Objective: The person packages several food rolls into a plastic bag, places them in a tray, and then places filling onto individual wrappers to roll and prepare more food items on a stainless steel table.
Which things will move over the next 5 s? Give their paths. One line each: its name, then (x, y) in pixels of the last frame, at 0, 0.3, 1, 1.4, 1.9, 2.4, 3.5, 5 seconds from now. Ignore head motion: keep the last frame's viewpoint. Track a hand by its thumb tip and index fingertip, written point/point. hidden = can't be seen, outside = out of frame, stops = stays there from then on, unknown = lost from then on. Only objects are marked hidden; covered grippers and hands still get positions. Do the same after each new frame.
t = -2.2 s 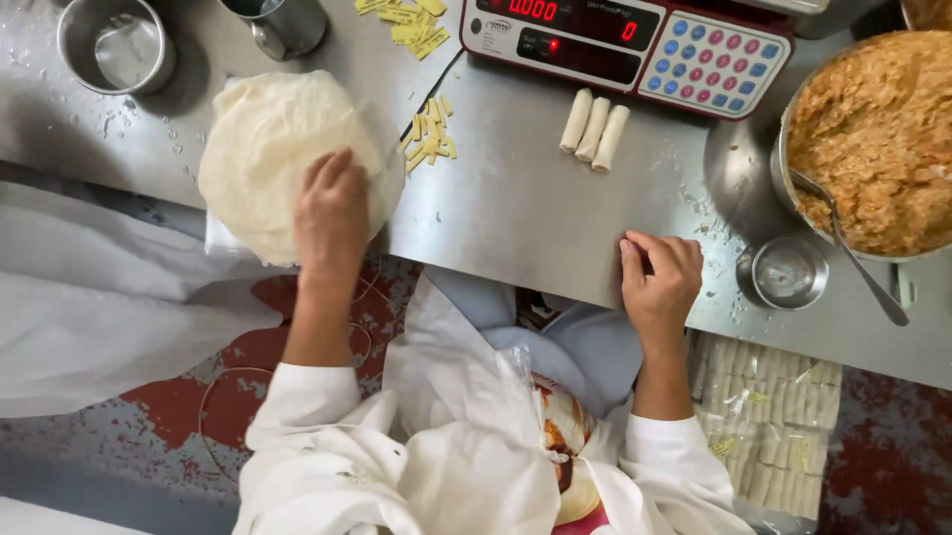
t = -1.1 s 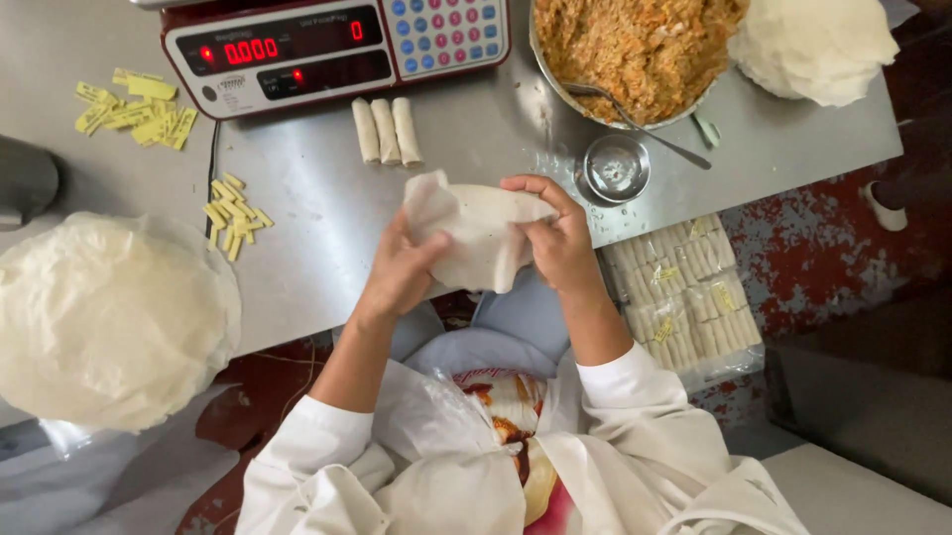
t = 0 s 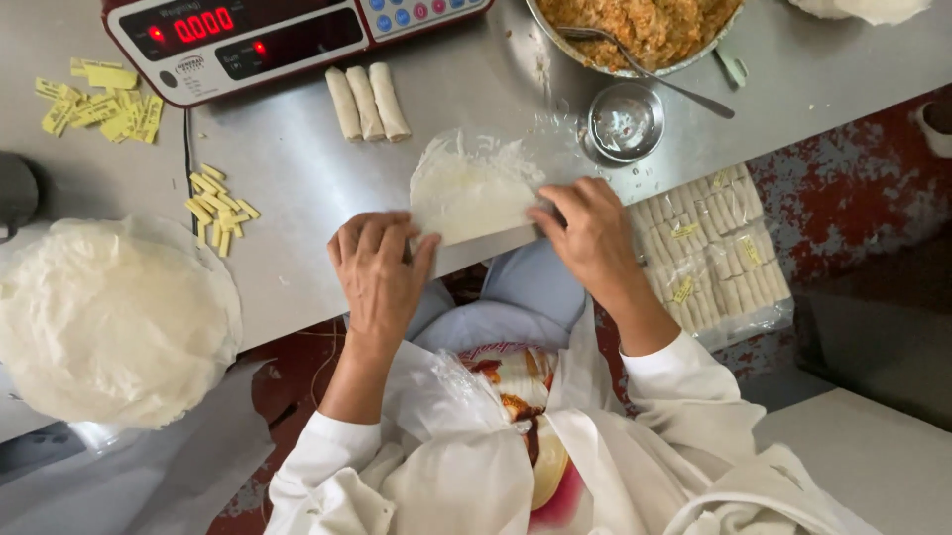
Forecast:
metal spoon: (652, 76) (652, 76) (632, 60) outside (621, 35) (619, 17) (651, 69) (651, 69)
left hand: (433, 232)/(419, 236) (521, 276)/(532, 208) (217, 180)/(192, 174) (189, 164)/(187, 162) (426, 214)/(437, 213) (486, 213)/(484, 218) (437, 220)/(408, 186) (476, 224)/(475, 226)
right hand: (544, 204)/(544, 191) (591, 151)/(607, 121) (672, 79)/(676, 53) outside (648, 56)/(648, 39) (659, 48)/(648, 35) (596, 107)/(602, 107) (484, 220)/(487, 222)

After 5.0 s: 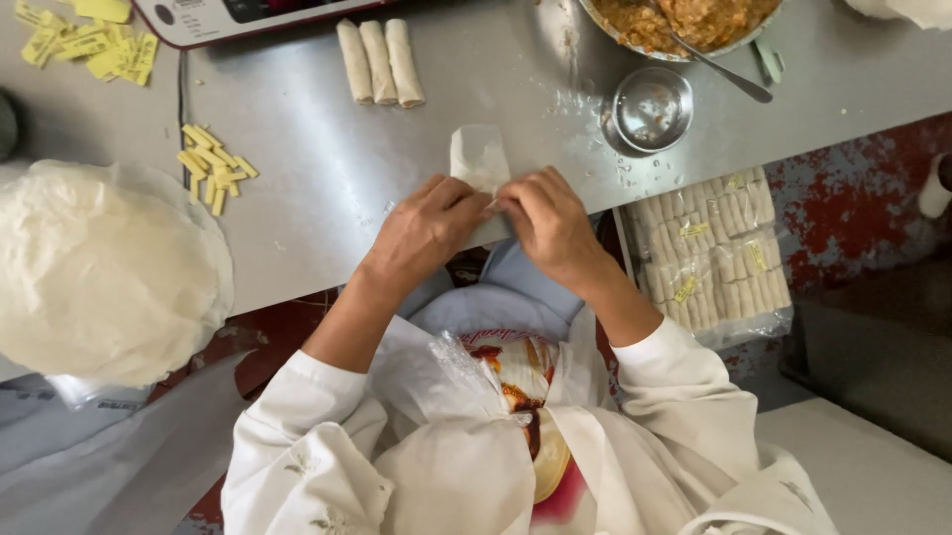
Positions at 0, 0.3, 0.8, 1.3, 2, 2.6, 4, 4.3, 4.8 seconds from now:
thin white spring roll wrapper: (480, 168) (474, 156) (465, 150) (474, 142) (315, 55) (327, 63) stops
thin white spring roll wrapper: hidden hidden hidden hidden hidden hidden (471, 188) (466, 188) (430, 180)
left hand: (486, 202)/(485, 203) (488, 187)/(481, 185) (472, 201)/(470, 171) (451, 149)/(455, 134) (325, 79)/(309, 61) (184, 250)/(166, 247) (388, 219)/(407, 213) (468, 243)/(440, 187) (453, 212)/(436, 171)
right hand: (495, 197)/(499, 200) (479, 195)/(488, 186) (477, 159)/(475, 155) (484, 133)/(481, 130) (476, 157)/(478, 127) (472, 159)/(471, 146) (506, 250)/(491, 246) (489, 202)/(495, 200) (464, 238)/(466, 223)

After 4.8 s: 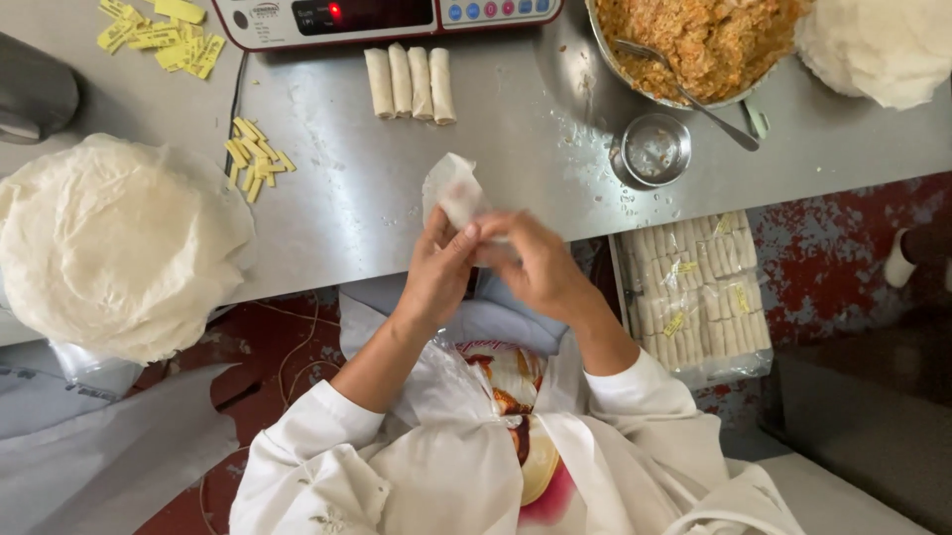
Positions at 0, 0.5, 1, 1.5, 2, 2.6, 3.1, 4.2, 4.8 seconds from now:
thin white spring roll wrapper: (457, 193) (485, 236) (485, 194) (471, 181) (494, 188) stops
metal spoon: (690, 98) (690, 98) (690, 98) (690, 98) (690, 98) (721, 19) (665, 43) (563, 211) (677, 110)
left hand: (478, 222)/(460, 187) (451, 218)/(456, 198) (432, 233)/(430, 208) (508, 302)/(539, 227) (366, 198)/(360, 189) (238, 174)/(236, 178) (500, 211)/(503, 217) (518, 211)/(514, 202) (467, 222)/(459, 197)
right hand: (487, 245)/(490, 232) (541, 229)/(544, 214) (551, 213)/(547, 198) (510, 201)/(498, 167) (539, 162)/(535, 136) (747, 44)/(746, 33) (704, 75)/(688, 59) (611, 219)/(594, 222) (598, 147)/(607, 141)

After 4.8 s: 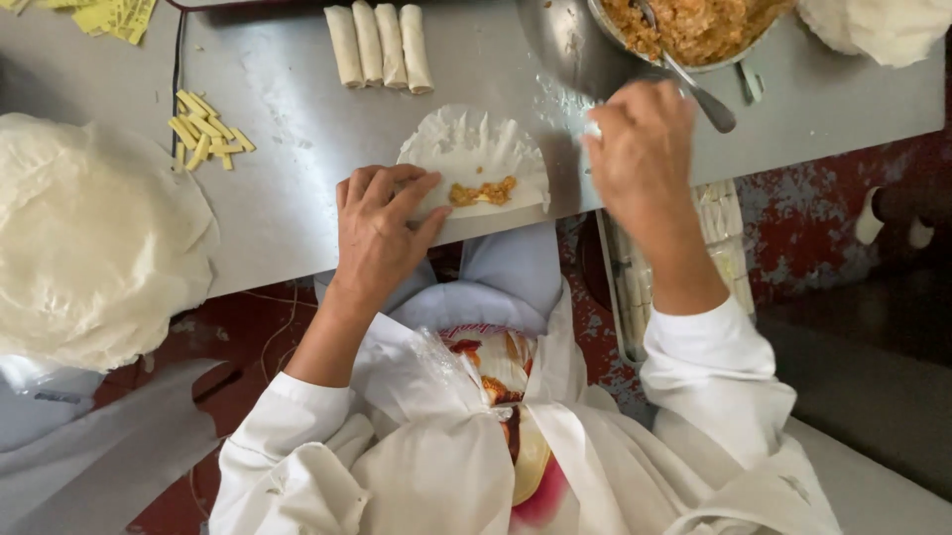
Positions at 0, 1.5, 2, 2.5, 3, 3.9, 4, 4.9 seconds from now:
thin white spring roll wrapper: (476, 163) (464, 186) (468, 186) (465, 173) (463, 161) (461, 154) (460, 158) (376, 46)
left hand: (447, 206)/(437, 180) (479, 225)/(461, 194) (480, 237)/(484, 206) (464, 199)/(463, 190) (465, 204)/(477, 179) (452, 165)/(455, 122) (450, 176)/(455, 142) (187, 253)/(154, 225)
right hand: (584, 120)/(594, 114) (487, 225)/(497, 176) (480, 242)/(483, 233) (473, 202)/(482, 189) (469, 187)/(475, 178) (484, 144)/(474, 124) (485, 161)/(473, 141) (457, 180)/(459, 171)

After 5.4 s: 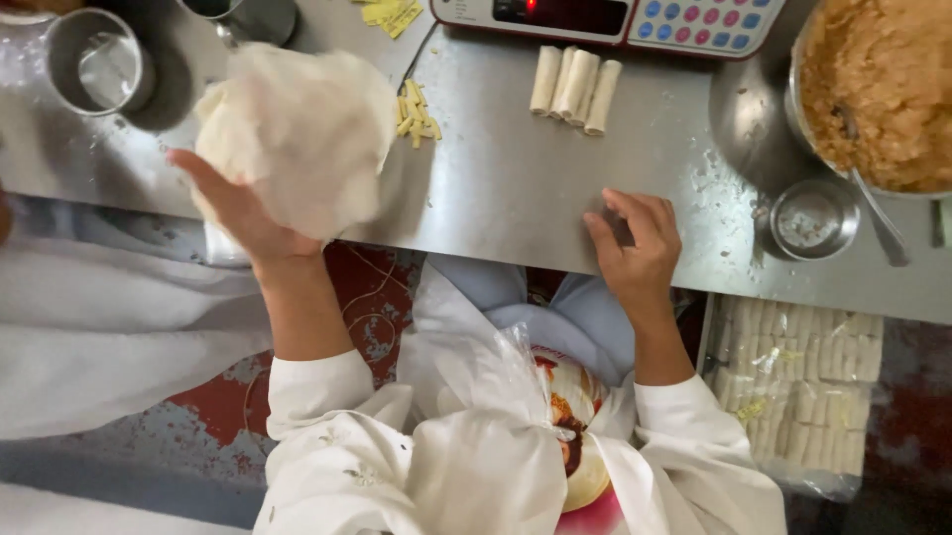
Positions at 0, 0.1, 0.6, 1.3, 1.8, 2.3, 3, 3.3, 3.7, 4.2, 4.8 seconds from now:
thin white spring roll wrapper: (309, 137) (471, 180) (633, 196) (615, 199) (628, 206) (628, 206) (628, 206) (628, 206) (628, 206) (637, 211) (641, 208)
metal spoon: (867, 195) (867, 195) (867, 195) (867, 195) (867, 195) (863, 123) (883, 102) (862, 132) (870, 133) (709, 238) hidden
small yellow cheese stick: hidden hidden hidden hidden hidden hidden (405, 108) (400, 83) (503, 155) (618, 236) hidden
left hand: (255, 152)/(286, 114) (429, 186)/(448, 148) (564, 226)/(579, 235) (600, 323)/(661, 263) (586, 273)/(620, 223) (395, 115)/(403, 107) (404, 115)/(406, 107) (403, 89)/(402, 85) (550, 178)/(571, 164) (619, 241)/(632, 175) (605, 238)/(615, 220)
right hand: (594, 209)/(607, 190) (590, 216)/(607, 181) (678, 251)/(660, 249) (641, 228)/(652, 192) (704, 170)/(713, 140) (882, 182)/(878, 139) (927, 151)/(900, 125) (902, 190)/(879, 152) (907, 178)/(880, 148) (731, 264)/(719, 244) (868, 238)/(850, 223)

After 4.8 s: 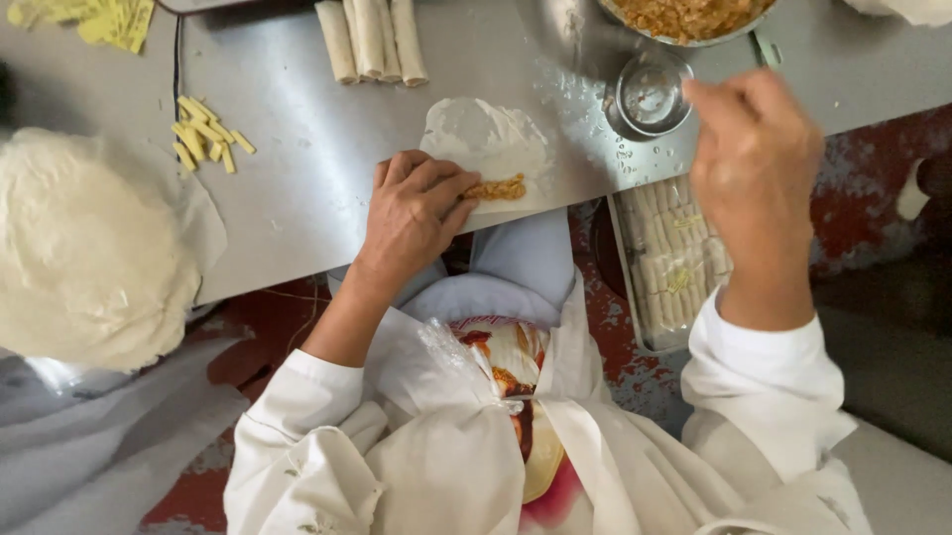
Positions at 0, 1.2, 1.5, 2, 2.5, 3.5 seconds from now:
thin white spring roll wrapper: (488, 158) (477, 170) stops
left hand: (473, 198)/(474, 177) (438, 204)/(394, 143) (478, 213)/(464, 186) (499, 223)/(492, 194) (510, 251)/(501, 190) (471, 209)/(477, 191)
right hand: (700, 106)/(681, 97) (532, 199)/(557, 155) (499, 213)/(504, 159) (504, 166)/(488, 123) (543, 164)/(551, 105) (493, 222)/(496, 211)

